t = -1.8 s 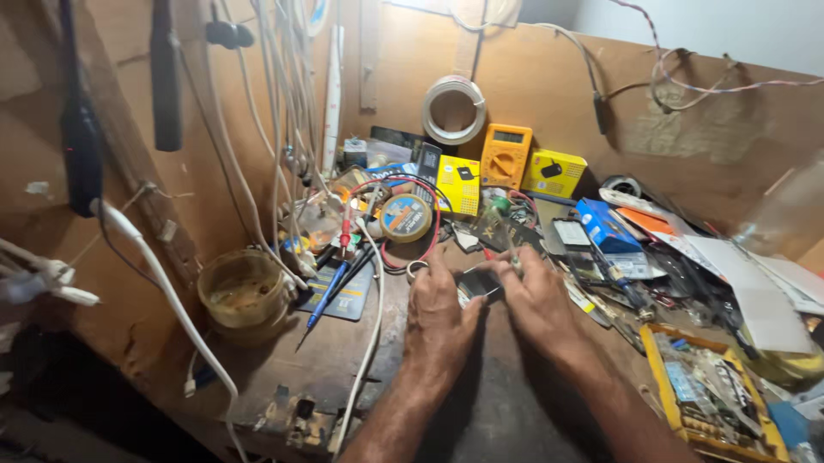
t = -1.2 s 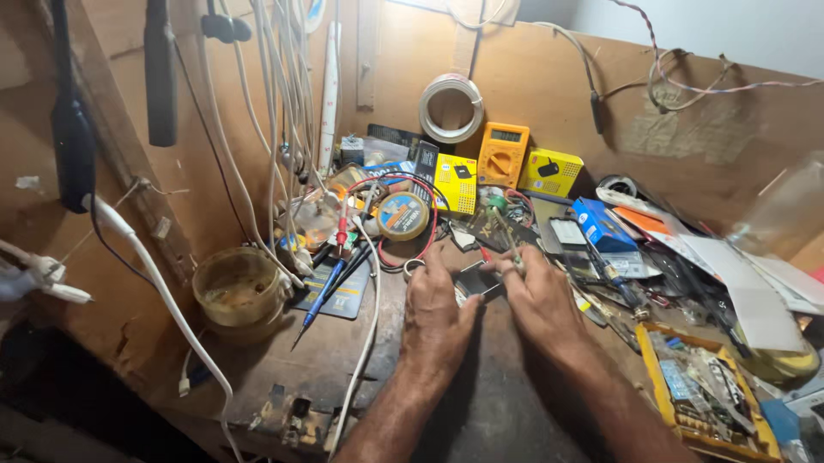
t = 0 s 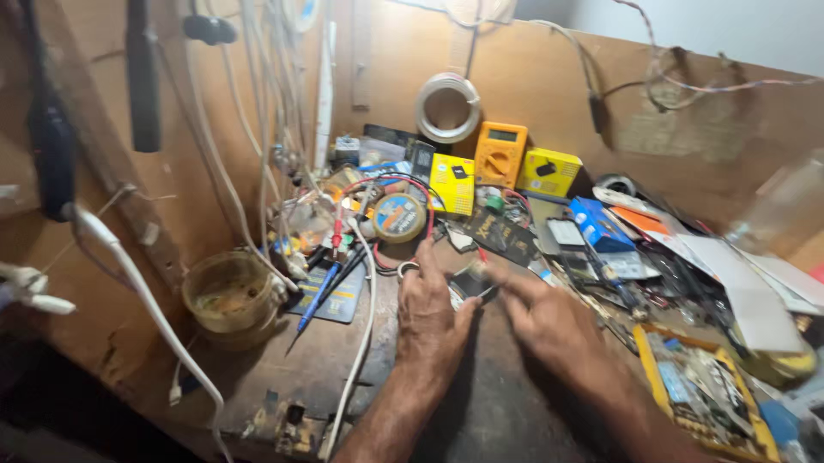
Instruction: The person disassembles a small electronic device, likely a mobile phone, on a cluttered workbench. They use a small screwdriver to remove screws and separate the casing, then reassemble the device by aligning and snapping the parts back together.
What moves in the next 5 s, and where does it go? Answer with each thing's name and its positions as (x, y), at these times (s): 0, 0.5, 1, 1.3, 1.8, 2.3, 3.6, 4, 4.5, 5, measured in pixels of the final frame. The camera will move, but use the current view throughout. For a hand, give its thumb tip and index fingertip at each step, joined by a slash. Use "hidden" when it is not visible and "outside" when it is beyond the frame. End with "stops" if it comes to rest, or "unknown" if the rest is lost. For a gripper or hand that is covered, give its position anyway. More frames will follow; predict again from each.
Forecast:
white and green toothbrush: (505, 286) (509, 282) (508, 276) (533, 283) (540, 258) (492, 263) (532, 246) (498, 293) (541, 261) (489, 307)
left hand: (472, 303)/(425, 236) (473, 304)/(429, 236) (476, 304)/(463, 274) (475, 301)/(464, 274) (477, 301)/(465, 268) (478, 308)/(464, 280) (475, 307)/(461, 279) (473, 307)/(434, 243) (476, 311)/(423, 236) (468, 309)/(421, 236)
right hand: (506, 300)/(489, 272) (517, 300)/(504, 273) (510, 291)/(495, 266) (536, 288)/(526, 265) (547, 279)/(547, 263) (508, 279)/(511, 245) (517, 247)/(521, 270) (499, 298)/(497, 277) (546, 264)/(541, 269) (510, 321)/(478, 282)

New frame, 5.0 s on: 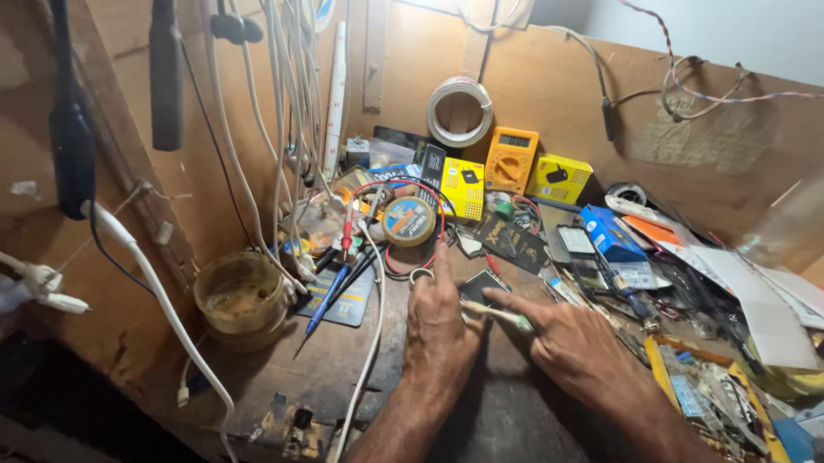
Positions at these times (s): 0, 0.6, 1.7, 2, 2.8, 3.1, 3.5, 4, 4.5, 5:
white and green toothbrush: (500, 314) (496, 308) (493, 303) (490, 302) (487, 304) (489, 298) (549, 279) (505, 290) (506, 305) (523, 293)
right hand: (521, 329)/(489, 288) (496, 320)/(487, 291) (499, 315)/(485, 288) (495, 314)/(483, 286) (499, 319)/(472, 286) (501, 315)/(476, 284) (535, 286)/(546, 269) (511, 305)/(498, 277) (510, 327)/(490, 287) (522, 306)/(516, 287)

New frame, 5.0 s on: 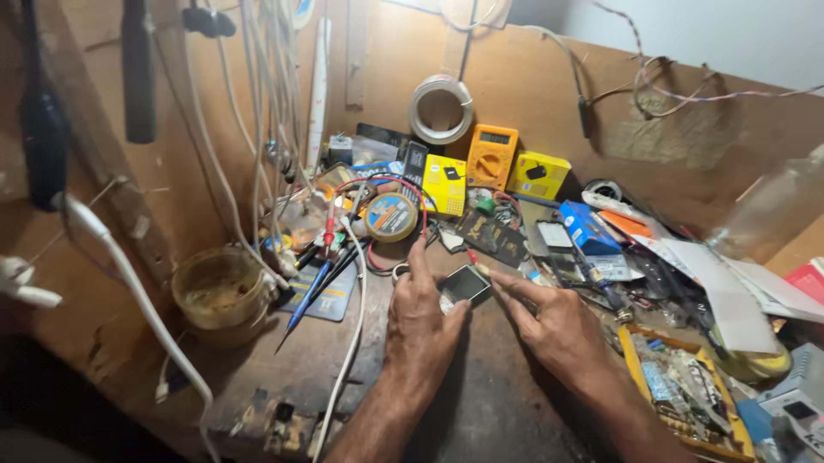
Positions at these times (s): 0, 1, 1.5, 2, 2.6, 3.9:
opened phone body with screen and white keypad board: (458, 291) (455, 290) (452, 296) (456, 294) (464, 303) (466, 315)
white and green toothbrush: (503, 286) (533, 288) (516, 283) (523, 288) (549, 286) (558, 280)
left hand: (463, 307)/(418, 237) (463, 305)/(419, 231) (451, 327)/(396, 242) (458, 326)/(420, 239) (470, 327)/(430, 256) (441, 340)/(425, 289)
right hand: (503, 298)/(498, 280) (530, 297)/(528, 274) (519, 298)/(517, 272) (518, 295)/(519, 266) (543, 295)/(553, 287) (513, 313)/(518, 307)

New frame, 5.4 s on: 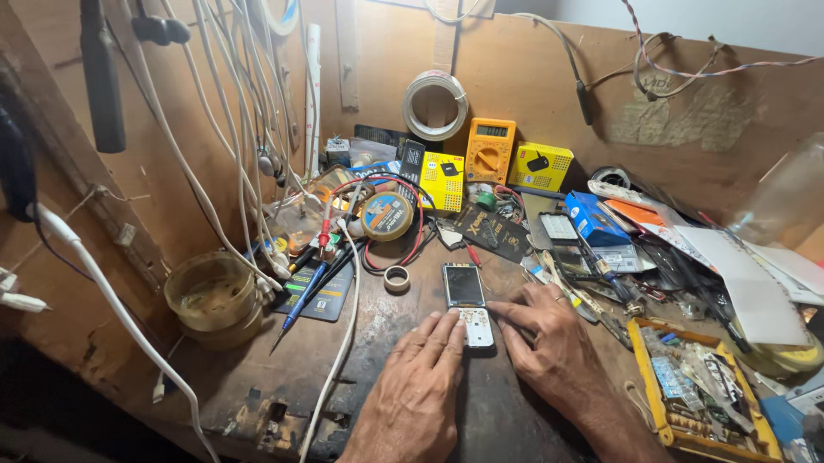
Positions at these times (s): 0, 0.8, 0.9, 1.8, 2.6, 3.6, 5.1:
opened phone body with screen and white keypad board: (467, 305) (466, 303) (467, 303) (466, 304) (458, 284) stops
left hand: (439, 388)/(453, 323) (446, 391)/(458, 324) (443, 393)/(456, 323) (451, 366)/(435, 296) (461, 335)/(429, 260) (463, 339)/(457, 300) (467, 340)/(464, 297)
right hand: (506, 324)/(492, 306) (503, 329)/(489, 308) (508, 324)/(491, 303) (502, 339)/(478, 318) (512, 302)/(497, 270) (504, 311)/(490, 289) (499, 317)/(484, 291)

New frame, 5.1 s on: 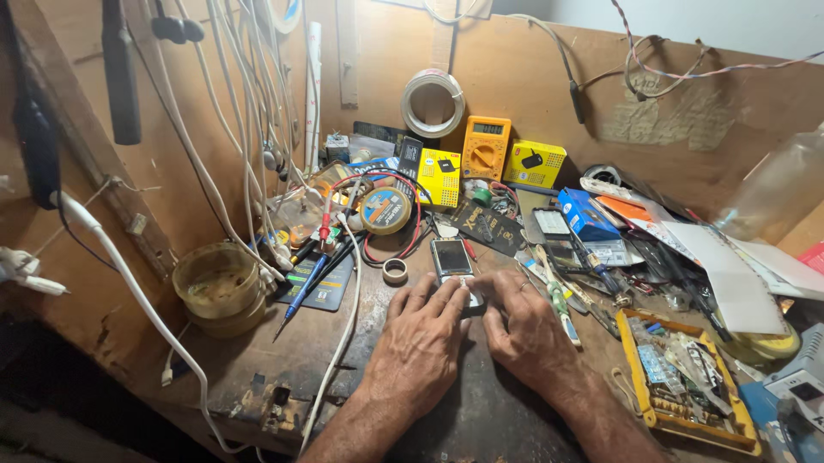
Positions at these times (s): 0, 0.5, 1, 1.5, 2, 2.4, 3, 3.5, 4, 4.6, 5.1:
opened phone body with screen and white keypad board: (456, 275) (456, 274) (451, 272) (453, 270) (452, 270) (453, 271) (456, 272) (455, 272) (435, 263) stops
black phone front cover with keypad: (546, 216) (546, 216) (546, 216) (546, 216) (546, 216) (546, 216) (546, 216) (575, 227) (462, 262) (478, 282) (468, 277)
left hand: (464, 328)/(460, 287) (466, 329)/(458, 288) (435, 279)/(415, 239) (437, 278)/(413, 230) (439, 280)/(412, 232) (438, 281)/(415, 235) (447, 281)/(426, 233) (448, 274)/(431, 229) (428, 265)/(412, 245) (462, 297)/(470, 280) (460, 278)/(473, 271)
right hand: (494, 307)/(480, 281) (492, 306)/(482, 280) (480, 279)/(485, 242) (476, 277)/(480, 245) (474, 278)/(480, 245) (474, 278)/(479, 248) (557, 275)/(563, 261) (584, 251)/(587, 241) (543, 269)/(545, 246) (529, 257)/(521, 250) (519, 261)/(509, 257)

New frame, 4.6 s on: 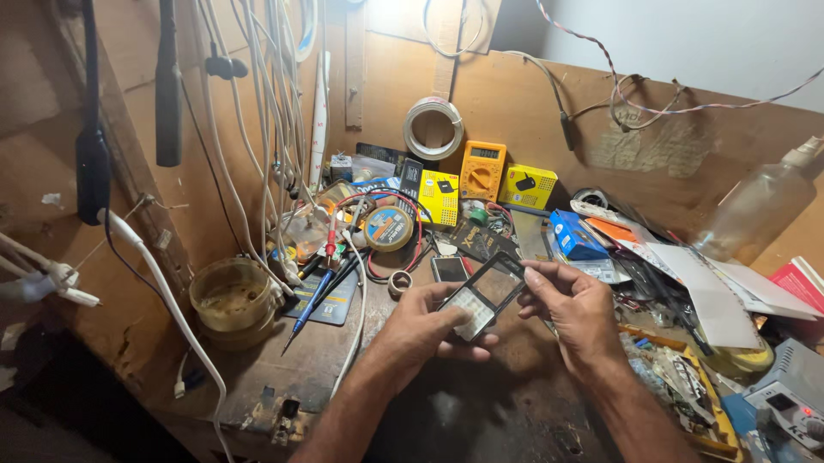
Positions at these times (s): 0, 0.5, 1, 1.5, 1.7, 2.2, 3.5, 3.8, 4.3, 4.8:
opened phone body with screen and white keypad board: (452, 280) (452, 280) (452, 280) (452, 280) (452, 280) (452, 280) (452, 280) (452, 280) (452, 280) (420, 297)
black phone front cover with keypad: (482, 297) (472, 293) (477, 287) (478, 287) (477, 285) (465, 276) (466, 291) (466, 293) (472, 292) (466, 280)
left hand: (468, 311)/(474, 295) (466, 293)/(477, 287) (446, 282)/(473, 291) (449, 302)/(443, 285) (461, 289)/(460, 286) (451, 294)/(459, 292) (447, 308)/(451, 300) (448, 308)/(452, 301) (446, 306)/(449, 298) (440, 305)/(425, 286)
right hand: (530, 275)/(521, 267) (520, 278)/(510, 274) (495, 302)/(495, 299) (491, 307)/(491, 304) (488, 303)/(486, 297) (517, 282)/(504, 277) (493, 305)/(481, 303) (492, 304)/(481, 304) (497, 299)/(493, 295) (487, 284)/(486, 282)

